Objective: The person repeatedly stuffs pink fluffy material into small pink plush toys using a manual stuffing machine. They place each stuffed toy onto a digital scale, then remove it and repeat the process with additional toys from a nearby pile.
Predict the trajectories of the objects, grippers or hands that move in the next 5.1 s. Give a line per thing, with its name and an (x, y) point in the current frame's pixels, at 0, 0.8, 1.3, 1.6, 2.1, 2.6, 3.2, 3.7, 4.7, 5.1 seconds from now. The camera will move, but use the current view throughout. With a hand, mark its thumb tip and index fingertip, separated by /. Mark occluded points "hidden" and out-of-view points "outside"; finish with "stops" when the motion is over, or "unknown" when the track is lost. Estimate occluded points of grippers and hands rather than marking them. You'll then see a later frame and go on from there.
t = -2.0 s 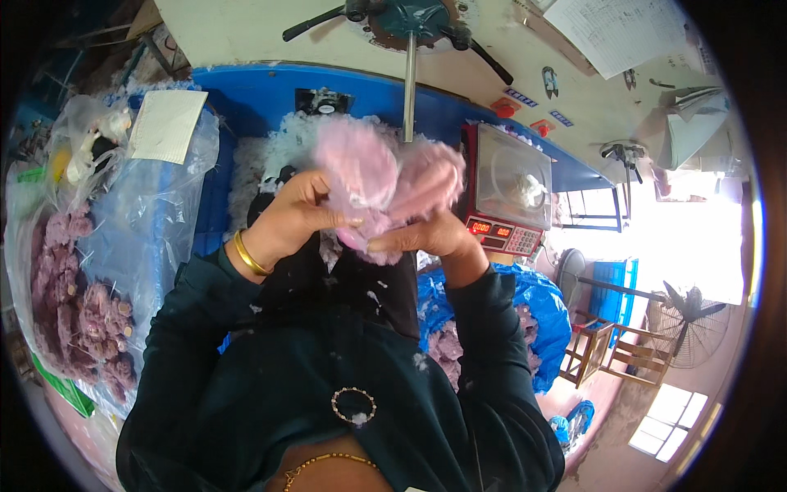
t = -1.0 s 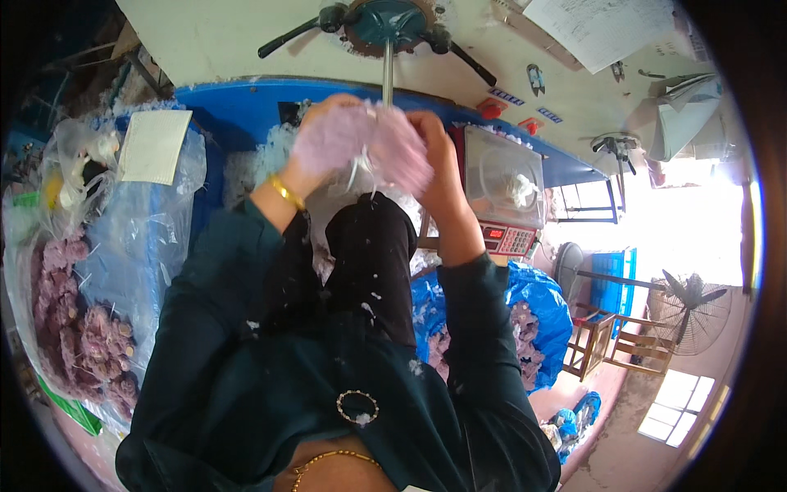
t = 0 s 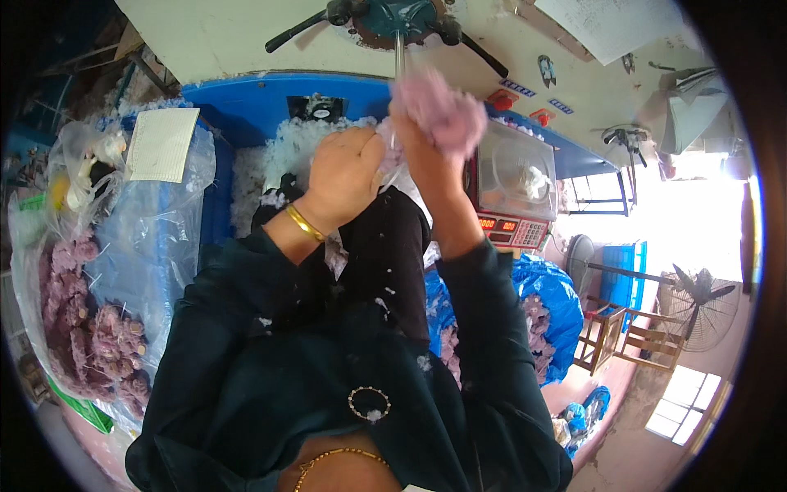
pink plush bunny toy: (412, 129) (413, 116) (406, 101) (400, 137) (389, 170) (371, 170) (386, 115) (381, 110) (387, 117) (386, 83)
left hand: (382, 165)/(379, 149) (399, 135)/(395, 94) (420, 153)/(392, 102) (403, 169)/(386, 128) (358, 150)/(370, 138) (372, 131)/(398, 145) (390, 179)/(377, 149) (400, 148)/(405, 140) (396, 165)/(397, 146) (377, 140)/(379, 136)
right hand: (406, 106)/(429, 94) (418, 69)/(426, 69) (413, 47)/(428, 41) (422, 74)/(430, 75) (417, 164)/(385, 159) (383, 173)/(410, 179) (393, 94)/(412, 101) (401, 64)/(412, 71) (397, 113)/(414, 118) (399, 83)/(412, 93)

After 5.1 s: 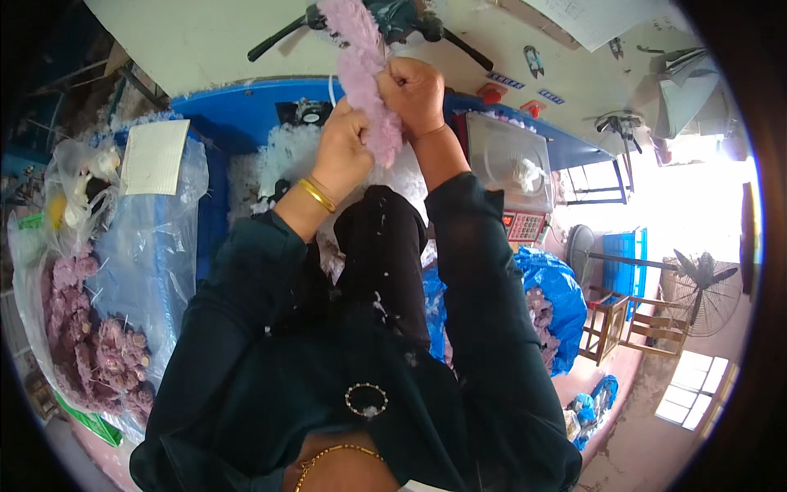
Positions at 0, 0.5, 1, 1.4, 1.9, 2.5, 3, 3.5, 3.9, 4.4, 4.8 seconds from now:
pink plush bunny toy: (366, 89) (364, 120) (379, 151) (407, 133) (385, 118) (370, 122) (493, 165) (506, 168) (423, 187) (383, 121) (415, 122)
left hand: (361, 146)/(362, 142) (374, 146)/(376, 126) (341, 133)/(372, 138) (379, 113)/(404, 119) (405, 155)/(397, 127) (382, 139)/(367, 116) (303, 205)/(312, 201) (281, 226)/(286, 225) (305, 248)/(303, 235) (389, 173)/(373, 134) (389, 193)/(384, 167)
right hand: (378, 88)/(392, 97) (374, 89)/(386, 97) (388, 119)/(397, 136) (418, 117)/(411, 97) (396, 171)/(405, 101) (367, 164)/(401, 111) (487, 160)/(489, 155) (547, 155)/(544, 171) (427, 220)/(434, 192) (384, 101)/(394, 78) (405, 131)/(414, 106)

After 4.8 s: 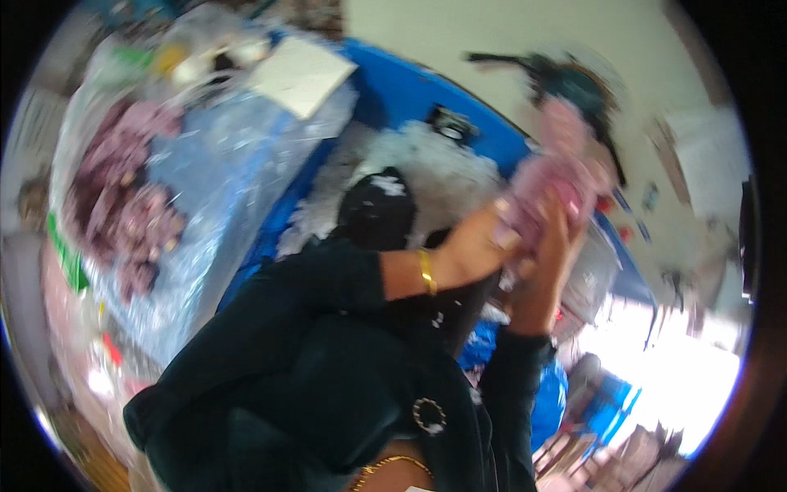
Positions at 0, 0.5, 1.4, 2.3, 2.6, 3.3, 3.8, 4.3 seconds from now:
pink plush bunny toy: (154, 219) (138, 221) (495, 235) (534, 232) (543, 163) (565, 212) (576, 172) (560, 200)
left hand: (519, 237)/(522, 214) (192, 198)/(172, 208) (415, 245)/(431, 214) (490, 206)/(500, 201) (482, 130)/(490, 128) (492, 170)/(500, 162) (517, 182)/(515, 166) (524, 204)/(494, 187)
right hand: (546, 194)/(558, 178) (545, 335)/(559, 319) (494, 225)/(464, 192) (512, 240)/(517, 221) (516, 180)/(535, 169) (523, 166)/(529, 163) (538, 127)/(531, 133) (529, 152)/(534, 164)

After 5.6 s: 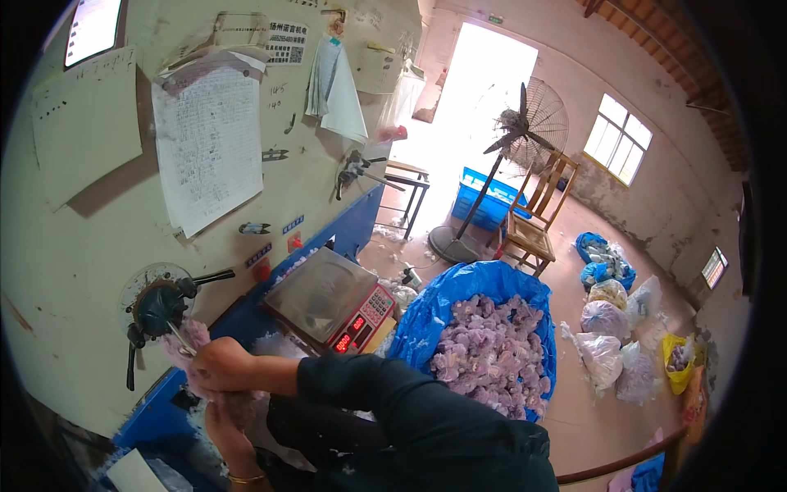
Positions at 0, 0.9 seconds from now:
left hand: (216, 392)/(228, 387) (191, 374)/(197, 361)
right hand: (200, 375)/(207, 370) (179, 340)/(189, 338)

